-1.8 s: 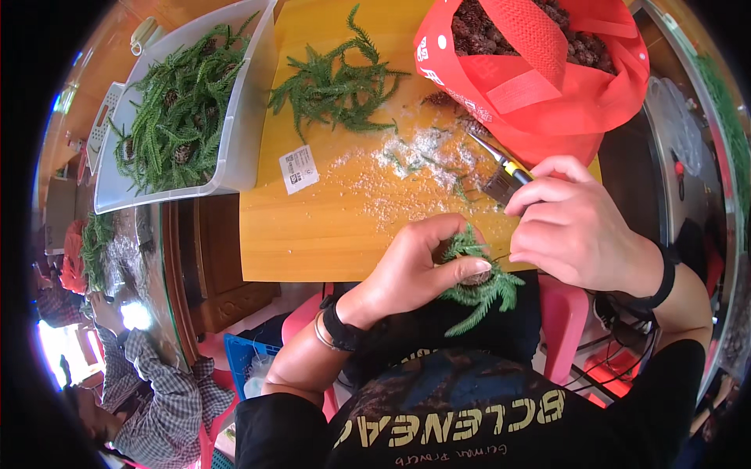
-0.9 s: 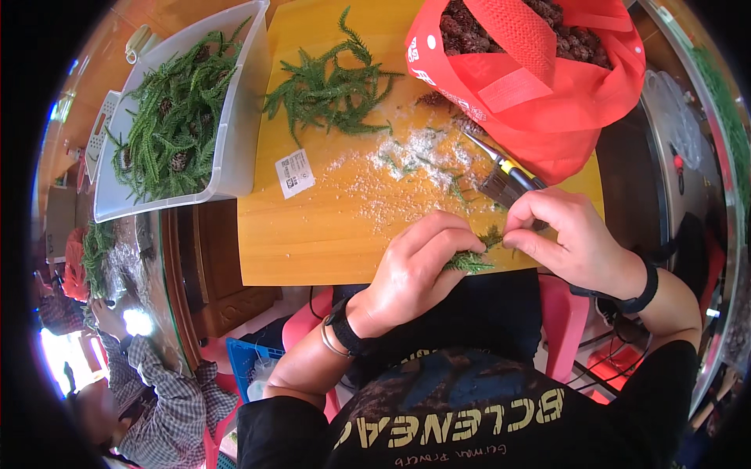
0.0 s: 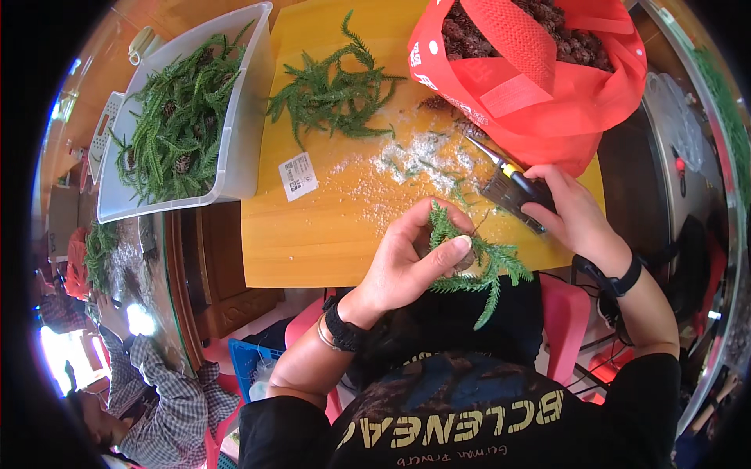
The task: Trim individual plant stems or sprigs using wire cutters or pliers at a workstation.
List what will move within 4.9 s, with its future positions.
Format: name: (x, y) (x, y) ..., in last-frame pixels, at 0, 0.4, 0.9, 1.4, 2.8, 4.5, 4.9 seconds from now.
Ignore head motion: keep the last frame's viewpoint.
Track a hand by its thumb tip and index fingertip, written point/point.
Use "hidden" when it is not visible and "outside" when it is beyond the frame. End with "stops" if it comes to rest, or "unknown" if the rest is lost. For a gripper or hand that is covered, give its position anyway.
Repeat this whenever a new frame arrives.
green pine sprig bunch wired to a pine cone: (472, 260) (470, 258) (464, 249) (463, 254) (458, 250) hidden (460, 250)
yellow and black needle-nose pliers: (507, 169) (507, 171) (577, 193) (618, 252) (533, 243) (544, 243) (541, 242)
left hand: (465, 242)/(465, 230) (457, 239)/(461, 225) (456, 245)/(456, 231) (447, 239)/(449, 223) (453, 242)/(454, 226) unknown
right hand: (533, 205)/(536, 177) (523, 197)/(535, 184) (578, 233)/(565, 192) (632, 299)/(605, 265) (558, 268)/(557, 248) (571, 264)/(568, 251) (568, 265)/(567, 249)

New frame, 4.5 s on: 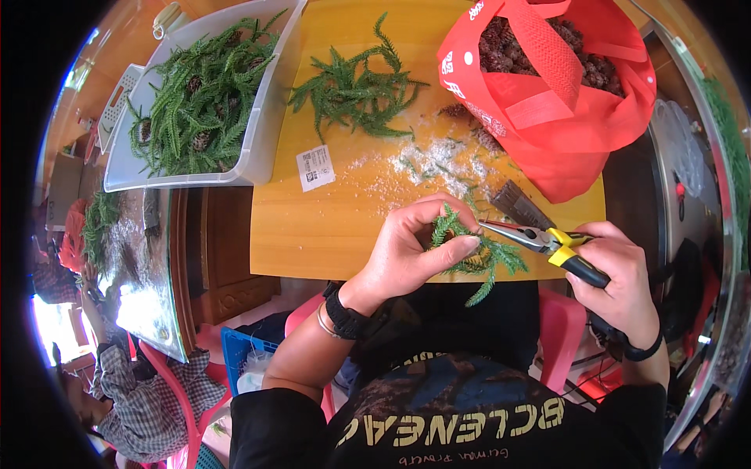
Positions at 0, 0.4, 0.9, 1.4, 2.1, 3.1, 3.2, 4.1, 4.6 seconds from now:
green pine sprig bunch wired to a pine cone: hidden (474, 251) (473, 251) (469, 248) (457, 254) (453, 250) (452, 252) (447, 265) (446, 274)
yellow and black needle-nose pliers: (559, 245) (556, 244) (557, 247) (557, 251) (562, 274) (556, 269) (556, 270) (553, 308) (554, 312)
right hand: (575, 272)/(573, 260) (572, 273)/(572, 258) (574, 272)/(574, 261) (575, 278)/(581, 271) (584, 310)/(609, 280) (574, 303)/(576, 288) (574, 304)/(576, 288) (598, 326)/(596, 344) (595, 330)/(602, 354)

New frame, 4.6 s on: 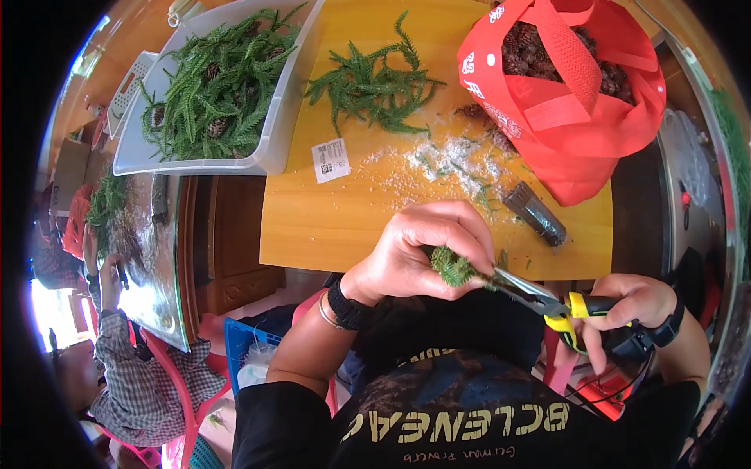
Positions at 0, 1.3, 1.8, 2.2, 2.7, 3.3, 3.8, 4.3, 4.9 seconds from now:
green pine sprig bunch wired to a pine cone: (462, 269) (475, 246) (477, 250) (478, 249) (473, 239) (469, 240) (466, 240) (464, 245) (480, 243)
yellow and black needle-nose pliers: (563, 311) (551, 248) (547, 249) (545, 252) (543, 245) (541, 248) (540, 255) (544, 266) (559, 248)
left hand: (479, 292)/(477, 275) (470, 245)/(473, 236) (471, 246)/(470, 238) (473, 246)/(470, 239) (469, 239)/(469, 229) unknown
right hand: (603, 329)/(607, 353) (560, 292)/(575, 268) (554, 285)/(574, 266) (553, 283)/(575, 272) (551, 286)/(565, 264) (549, 287)/(564, 263) (546, 290)/(560, 271) (549, 305)/(565, 283) (566, 285)/(579, 261)

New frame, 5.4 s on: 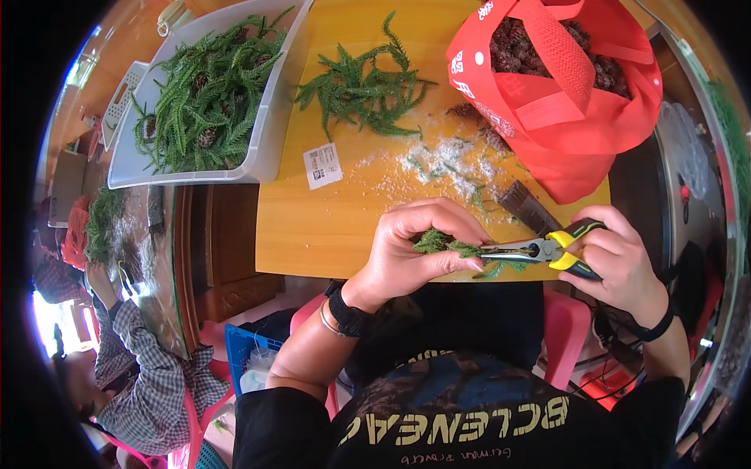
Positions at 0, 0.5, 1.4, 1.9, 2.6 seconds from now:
green pine sprig bunch wired to a pine cone: (467, 250) (470, 251) (482, 253) (478, 242) (484, 237)
yellow and black needle-nose pliers: (556, 250) (560, 254) (541, 215) (510, 202) (524, 198)
left hand: (480, 270)/(468, 246) (482, 266)/(472, 246) (476, 249)/(480, 217) (480, 248)/(477, 209) (475, 239)/(469, 193)
right hand: (568, 277)/(579, 255) (577, 277)/(596, 267) (541, 274)/(568, 261) (517, 251)/(537, 243) (521, 246)/(538, 236)

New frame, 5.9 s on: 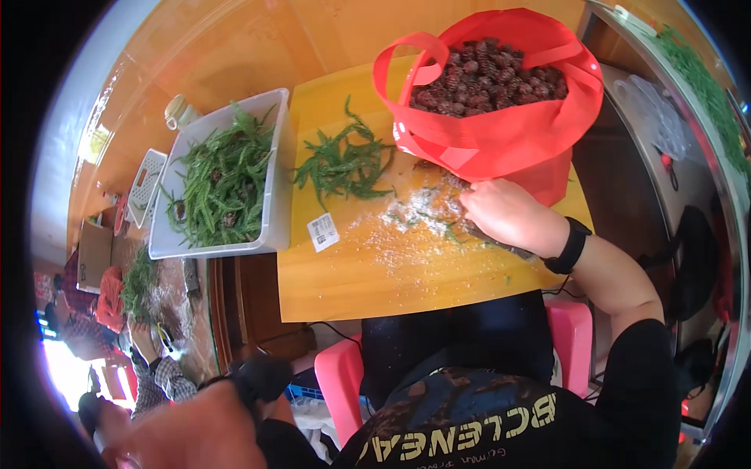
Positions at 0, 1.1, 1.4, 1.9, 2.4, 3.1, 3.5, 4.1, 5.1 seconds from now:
small brown pine cone: (427, 166) hidden hidden (403, 198) (415, 238) (413, 243) (415, 247) (419, 245) (418, 260)
short thin brown wire: hidden hidden hidden (444, 207) (440, 219) (424, 236) (424, 244) (431, 240) hidden
left hand: outside (415, 162)/(411, 150) (437, 163)/(431, 147) (406, 215)/(396, 191) (421, 255)/(417, 223) (422, 260)/(410, 230) (437, 269)/(414, 233) (430, 266)/(420, 232) (406, 252)/(419, 250)
right hand: (472, 217)/(479, 211) (447, 210)/(450, 201) (453, 241)/(453, 235) (455, 219)/(447, 219) (447, 228)/(433, 223) (445, 239)/(430, 227) (440, 247)/(429, 229) (446, 245)/(434, 229) (446, 254)/(428, 235)

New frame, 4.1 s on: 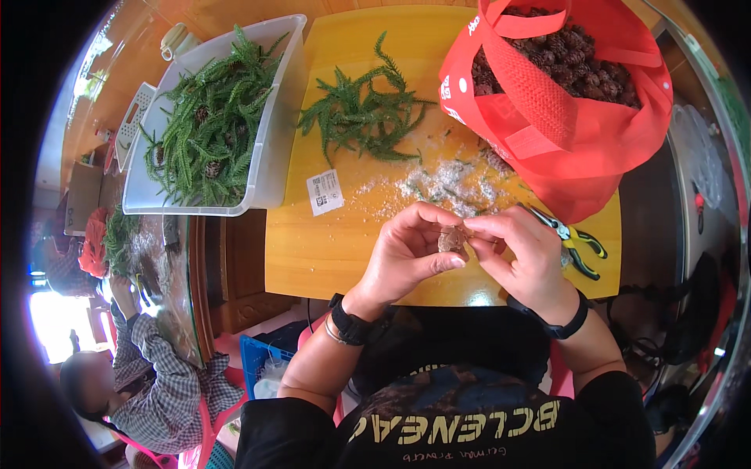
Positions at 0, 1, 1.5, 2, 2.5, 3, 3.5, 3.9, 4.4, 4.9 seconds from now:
small brown pine cone: (452, 239) (447, 259) (458, 270) (465, 260) (451, 240) (462, 255) (468, 262) (462, 254) (462, 259) (461, 263)
short thin brown wire: (465, 233) hidden hidden hidden (471, 238) (477, 241) (482, 245) (471, 241) (476, 244) (482, 240)
left hand: (460, 268)/(452, 220) (434, 246)/(448, 243) (463, 263)/(464, 264) (463, 258)/(463, 251) (448, 240)/(452, 225) (457, 254)/(466, 240) (462, 263)/(470, 249) (448, 251)/(460, 241) (453, 258)/(462, 246) (459, 264)/(467, 249)
right hand: (479, 241)/(473, 223) (480, 254)/(469, 233) (482, 276)/(455, 246) (491, 264)/(478, 242) (493, 243)/(498, 190) (487, 236)/(481, 226) (490, 235)/(492, 239) (487, 262)/(473, 230) (482, 263)/(475, 237) (476, 264)/(486, 247)

